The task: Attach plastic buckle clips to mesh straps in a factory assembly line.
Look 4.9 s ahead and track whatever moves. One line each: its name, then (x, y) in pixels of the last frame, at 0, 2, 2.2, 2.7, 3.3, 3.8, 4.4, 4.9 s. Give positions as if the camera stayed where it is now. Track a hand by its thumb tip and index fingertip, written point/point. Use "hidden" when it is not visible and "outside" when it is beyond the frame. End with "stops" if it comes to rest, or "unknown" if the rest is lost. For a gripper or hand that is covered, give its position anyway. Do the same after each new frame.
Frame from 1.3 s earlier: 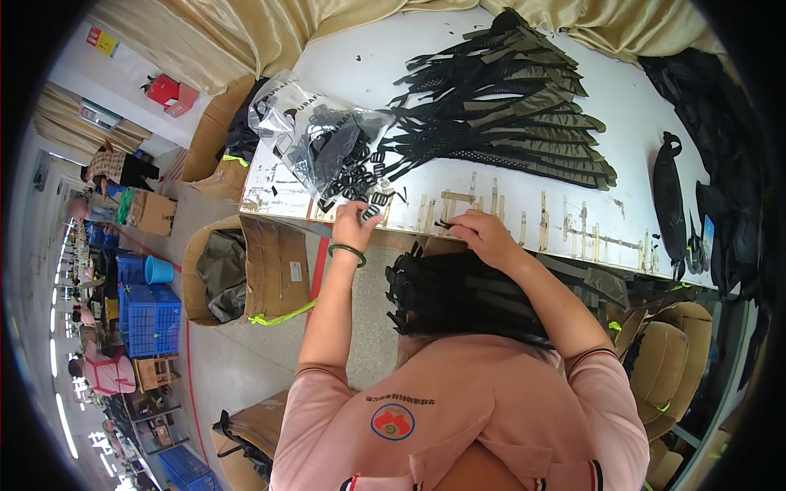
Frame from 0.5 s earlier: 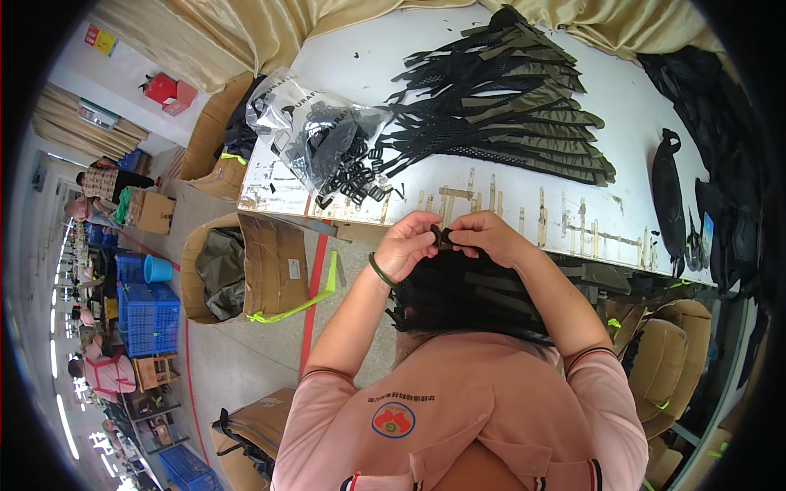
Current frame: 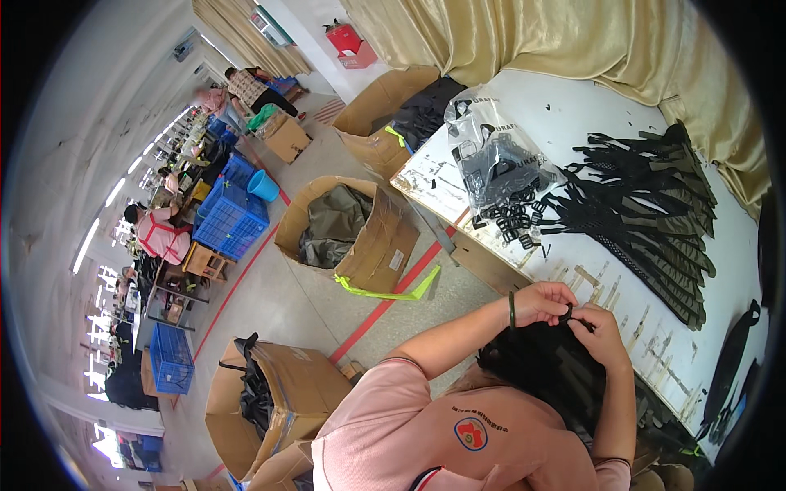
bundle of black mesh straps with buckles: (467, 295) (467, 295) (467, 295) (467, 295) (467, 295) (467, 295) (467, 295) (551, 367)
black and olive mesh strap: hidden (623, 377) (625, 378) (625, 375) (627, 376) (629, 382) (596, 365) hidden
black plastic buckle: (566, 314) (581, 313) (580, 316) (580, 318) (590, 319) (597, 326) hidden hidden
left hand: (567, 310)/(575, 303) (577, 309)/(588, 304) (576, 308)/(587, 303) (577, 311)/(587, 303) (586, 310)/(584, 309) (585, 338)/(591, 327) (567, 352)/(576, 340) (528, 388)/(525, 400)
right hand: (575, 324)/(575, 320) (584, 324)/(584, 318) (585, 326)/(585, 320) (584, 326)/(585, 315) (585, 333)/(599, 323) (592, 333)/(605, 328) (606, 326)/(601, 329) (576, 372)/(594, 330)

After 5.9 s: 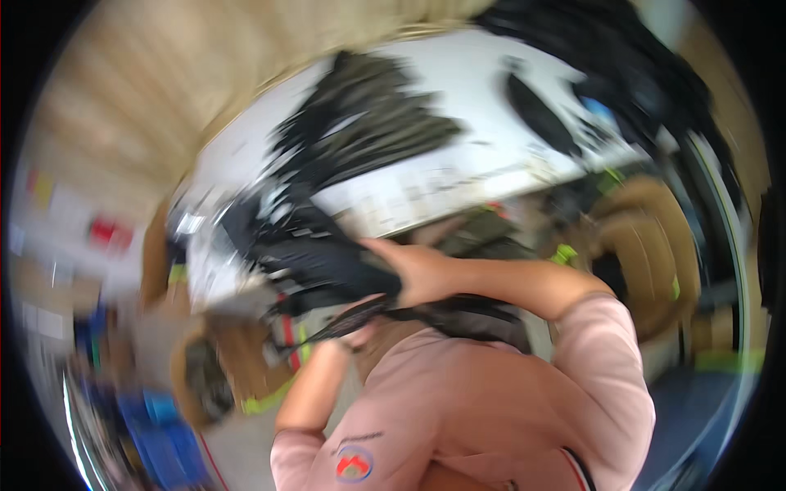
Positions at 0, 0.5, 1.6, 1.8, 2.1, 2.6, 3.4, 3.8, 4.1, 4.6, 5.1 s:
bundle of black mesh straps with buckles: (350, 270) (583, 187) (601, 282) (601, 282) (601, 282) (601, 282) hidden hidden hidden hidden hidden
black and olive mesh strap: (424, 318) (531, 198) (496, 253) (504, 240) (607, 194) hidden hidden hidden hidden hidden hidden
bunch of black and olive mesh straps: (375, 141) (375, 141) (375, 141) (375, 141) (375, 141) (375, 141) (408, 176) (400, 179) (394, 180) stops
left hand: (378, 300)/(390, 291) (515, 179)/(509, 132) (480, 194)/(492, 194) (493, 174)/(506, 165) (479, 155)/(486, 144) (372, 184)/(362, 166) (400, 219)/(396, 204) (360, 219)/(376, 216) (347, 216)/(367, 214) (333, 242)/(332, 240) (330, 247)/(323, 241)
right hand: (396, 308)/(371, 240) (643, 153)/(635, 133) (560, 256)/(551, 229) (501, 279)/(489, 226) (620, 192)/(623, 164) (671, 246)/(670, 239) (413, 172)/(404, 163) (404, 170)/(398, 166) (397, 170)/(389, 169) (437, 219)/(433, 212) (355, 241)/(350, 238)

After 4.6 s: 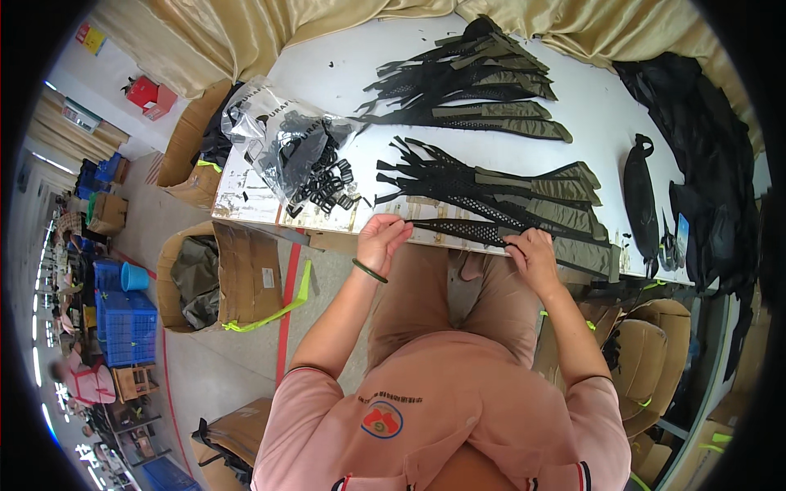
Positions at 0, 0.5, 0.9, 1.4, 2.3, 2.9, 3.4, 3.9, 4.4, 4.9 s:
black and olive mesh strap: (504, 238) (516, 251) (518, 254) (502, 275) (503, 280) (507, 280) (510, 282) (505, 282) (509, 283) (513, 282)
black plastic buckle: hidden hidden (344, 201) (412, 239) (427, 243) (430, 255) (432, 254) stops
left hand: (399, 222)/(398, 219) (395, 227)/(389, 217) (354, 206)/(344, 195) (408, 239)/(406, 232) (423, 256)/(421, 244) (418, 261)/(423, 249) (420, 260)/(423, 249) (425, 264)/(425, 251) (425, 261)/(426, 250) (424, 263)/(429, 256)
right hand: (511, 250)/(511, 242) (424, 234)/(419, 227) (424, 225)/(424, 224) (425, 249)/(422, 255) (440, 250)/(436, 254) (439, 261)/(434, 266) (443, 258)/(439, 264) (442, 255)/(437, 256) (445, 259)/(437, 263) (448, 260)/(443, 252)

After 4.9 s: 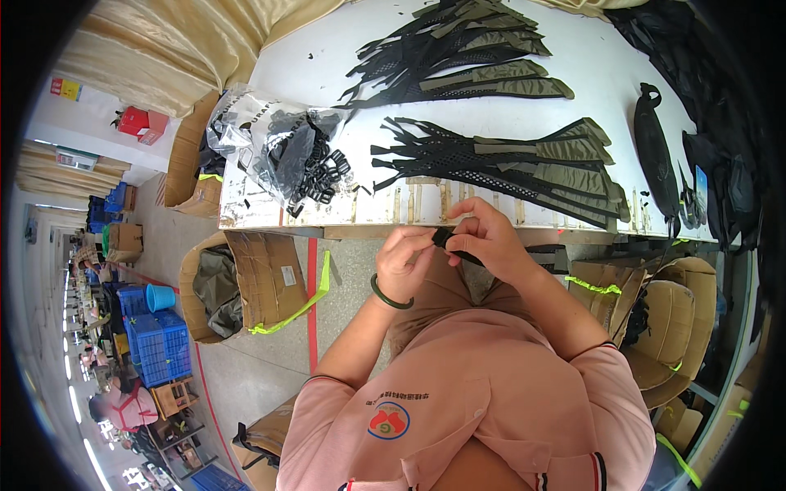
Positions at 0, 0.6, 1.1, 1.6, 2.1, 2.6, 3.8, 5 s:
black and olive mesh strap: (526, 258) (518, 259) (509, 254) (514, 281) (493, 278) (479, 276) (497, 269) (468, 287)
black plastic buckle: (441, 237) (439, 237) (438, 240) (456, 241) hidden hidden (391, 277) hidden
left hand: (431, 246)/(433, 239) (426, 233)/(438, 230) (431, 238)/(428, 235) (463, 261)/(457, 247) (468, 263)/(464, 253) (400, 263)/(396, 262) (462, 279)/(467, 260) (415, 216)/(412, 216)
right hand: (453, 242)/(448, 234) (453, 253)/(450, 251) (444, 255)/(450, 242) (461, 250)/(470, 235) (461, 233)/(467, 243) (528, 185)/(532, 154) (529, 156)/(525, 144) (428, 217)/(419, 203)

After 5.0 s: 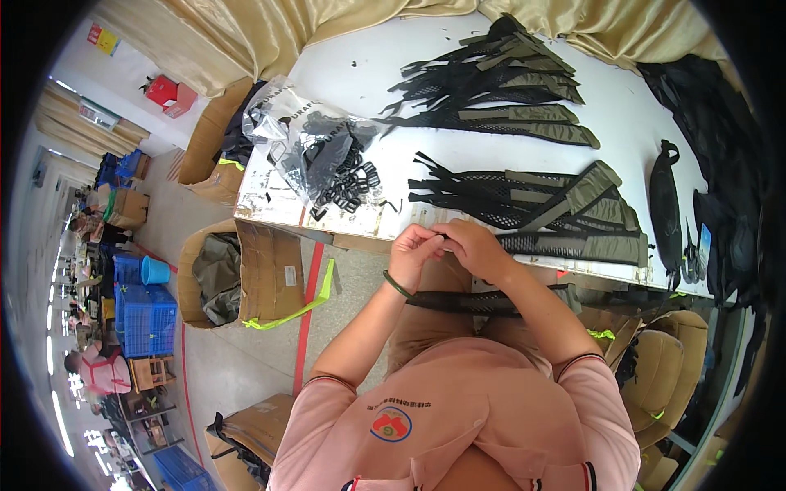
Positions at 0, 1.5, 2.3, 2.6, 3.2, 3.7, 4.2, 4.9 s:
black and olive mesh strap: (547, 245) (557, 267) (576, 279) (581, 270) (584, 275) (553, 280) (547, 287) (575, 292)
black plastic buckle: hidden (439, 252) (469, 252) (457, 260) (466, 262) (461, 265) (467, 259) (478, 269)
left hand: (437, 239)/(433, 239) (429, 243)/(437, 243) (464, 241)/(476, 255) (455, 240)/(460, 253) (466, 242)/(468, 253) (460, 252)/(455, 254) (472, 280)/(462, 266) (488, 285)/(479, 264)
right hand: (450, 243)/(443, 228) (463, 254)/(459, 251) (480, 250)/(478, 245) (467, 260)/(469, 260) (478, 266)/(475, 261) (465, 275)/(470, 264) (467, 273)/(481, 262) (488, 268)/(496, 259)

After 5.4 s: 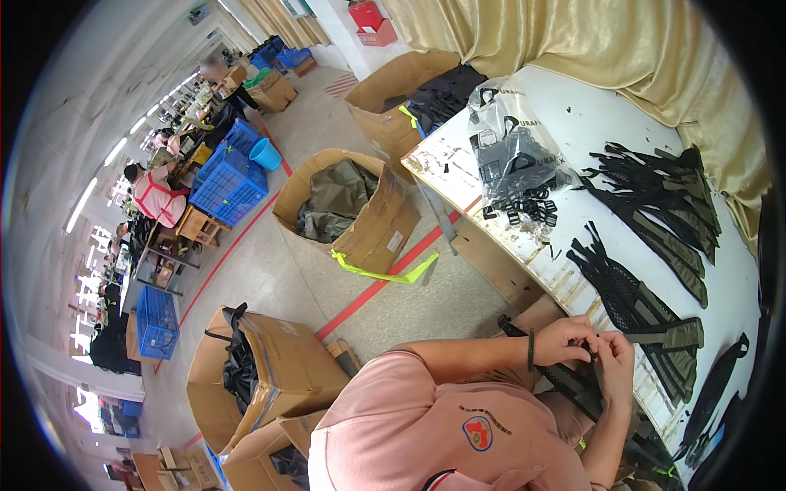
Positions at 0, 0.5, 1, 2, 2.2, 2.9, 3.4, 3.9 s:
black and olive mesh strap: (634, 417) (569, 378) (561, 367) stops
black plastic buckle: (543, 323) (502, 307) (500, 316) stops
black and olive mesh strap: hidden hidden (626, 331) (622, 331) (635, 344) (638, 363) (637, 360) (632, 358)
black plastic buckle: hidden hidden hidden hidden hidden hidden (555, 226) (572, 282)
left hand: (586, 360)/(592, 352) (502, 310)/(500, 299) (605, 319)/(605, 327) (553, 271)/(549, 270) (570, 284)/(565, 281) (550, 227)/(544, 211) (557, 234)/(554, 227) (568, 273)/(569, 278)
right hand: (604, 339)/(601, 342) (649, 343)/(653, 329) (636, 347)/(639, 338) (621, 348)/(634, 333) (580, 304)/(590, 283) (581, 295)/(580, 291) (582, 289)/(580, 288) (584, 299)/(581, 293)

